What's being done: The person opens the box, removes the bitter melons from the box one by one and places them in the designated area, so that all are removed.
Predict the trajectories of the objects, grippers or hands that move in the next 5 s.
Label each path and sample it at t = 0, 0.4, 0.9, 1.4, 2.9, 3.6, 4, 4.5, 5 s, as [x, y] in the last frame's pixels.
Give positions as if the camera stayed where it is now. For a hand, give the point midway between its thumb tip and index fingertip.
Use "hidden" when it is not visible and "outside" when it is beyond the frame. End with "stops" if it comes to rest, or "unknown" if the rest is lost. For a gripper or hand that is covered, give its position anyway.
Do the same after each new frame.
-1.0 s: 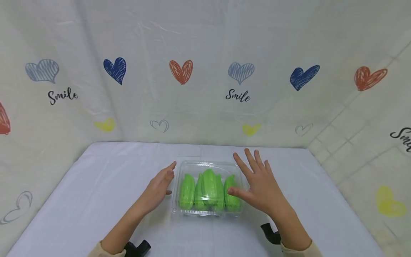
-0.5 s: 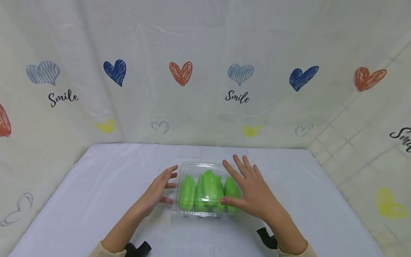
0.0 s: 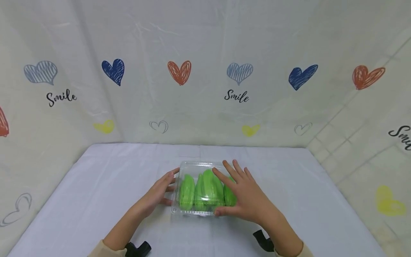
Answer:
left hand: [182, 171] [184, 175] [183, 180] stops

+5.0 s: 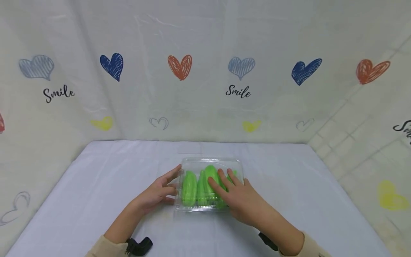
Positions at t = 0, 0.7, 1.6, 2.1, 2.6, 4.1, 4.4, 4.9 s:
left hand: [184, 180] [185, 180] [188, 196] [189, 191] [190, 190] [189, 190] [191, 192] [189, 181]
right hand: [227, 191] [230, 192] [232, 191] [232, 192] [232, 191] [233, 186] [244, 172] [240, 161]

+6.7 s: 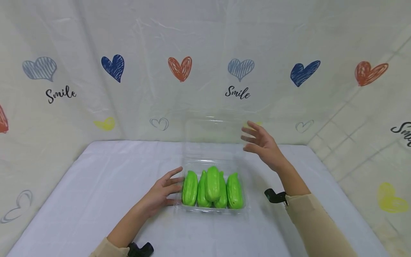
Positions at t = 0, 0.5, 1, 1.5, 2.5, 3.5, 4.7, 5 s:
right hand: [252, 133] [250, 135] [249, 139] [247, 142] [243, 150] [250, 146] [234, 155] [223, 164]

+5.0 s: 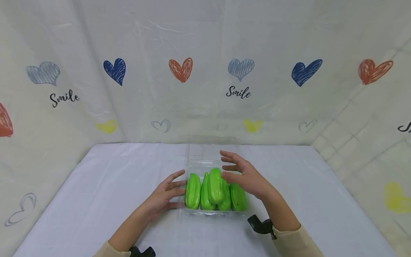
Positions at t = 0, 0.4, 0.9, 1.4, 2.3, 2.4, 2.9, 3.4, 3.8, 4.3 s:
green bitter melon: [216, 186] [216, 186] [216, 186] [215, 186] [217, 185] [218, 184] [222, 178] [229, 171] [240, 163] [250, 157]
right hand: [226, 163] [219, 172] [217, 177] [214, 181] [217, 180] [217, 179] [223, 173] [231, 167] [244, 158] [254, 152]

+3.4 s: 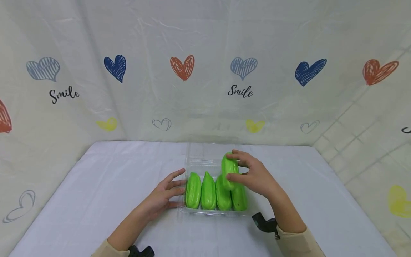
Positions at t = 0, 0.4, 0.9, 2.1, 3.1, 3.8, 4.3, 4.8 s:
green bitter melon: [230, 171] [242, 162] [252, 157] [257, 152] [251, 157] stops
right hand: [232, 167] [246, 158] [255, 152] [261, 147] [257, 152] [261, 147] [250, 154] [223, 170]

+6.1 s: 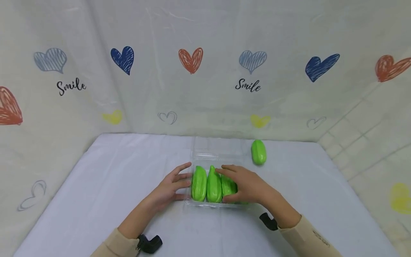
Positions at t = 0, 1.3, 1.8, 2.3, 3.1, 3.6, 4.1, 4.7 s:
green bitter melon: [229, 186] [237, 172] [240, 169] [248, 163] [257, 157] [264, 155] [270, 151] [277, 150]
right hand: [224, 186] [237, 177] [241, 174] [250, 166] [259, 159] [265, 156] [272, 152] [279, 151]

